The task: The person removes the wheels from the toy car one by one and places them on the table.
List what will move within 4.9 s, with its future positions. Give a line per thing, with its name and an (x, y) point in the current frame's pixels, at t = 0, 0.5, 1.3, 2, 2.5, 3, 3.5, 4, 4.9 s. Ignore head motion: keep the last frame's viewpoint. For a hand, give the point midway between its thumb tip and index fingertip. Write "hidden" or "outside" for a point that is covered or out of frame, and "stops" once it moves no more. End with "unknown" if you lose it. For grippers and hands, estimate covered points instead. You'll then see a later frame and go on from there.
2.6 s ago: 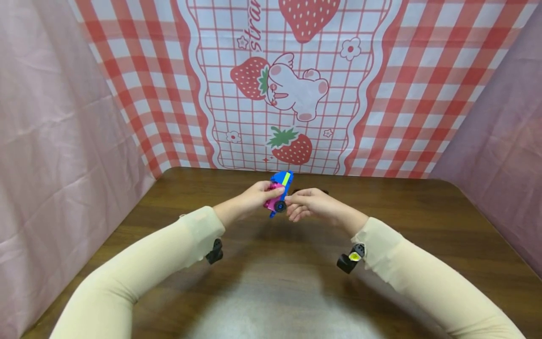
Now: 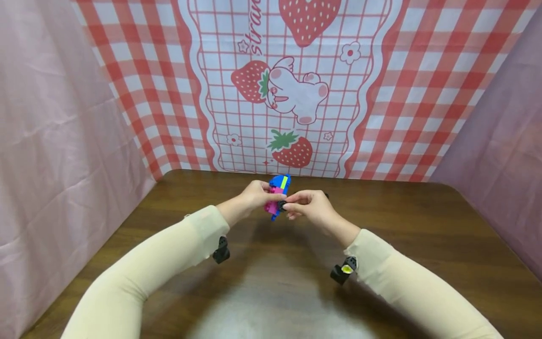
blue and pink toy car: (278, 195) (274, 196) (277, 204) (277, 209) (277, 211) (280, 214) (281, 213) (284, 202) (285, 201)
black toy wheel: (281, 205) (292, 197) (314, 186) (338, 189) (339, 196) stops
left hand: (287, 196) (285, 196) (286, 202) (285, 208) (284, 212) (287, 214) (288, 211) (289, 202) (291, 201)
right hand: (290, 203) (300, 194) (322, 184) (344, 187) (344, 195) (349, 194) (349, 188) (321, 185) (296, 195)

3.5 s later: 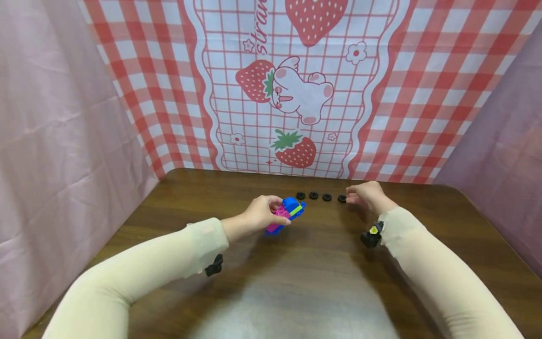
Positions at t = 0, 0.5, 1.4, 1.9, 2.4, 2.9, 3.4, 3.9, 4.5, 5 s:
blue and pink toy car: (285, 214) (287, 202) (289, 202) (288, 198) (291, 192) (289, 198) (286, 209) stops
left hand: (292, 211) (292, 203) (295, 201) (286, 194) (278, 193) (276, 197) (274, 206) stops
right hand: (352, 189) (325, 186) (300, 196) (304, 191) (308, 187) (308, 195) (307, 204) stops

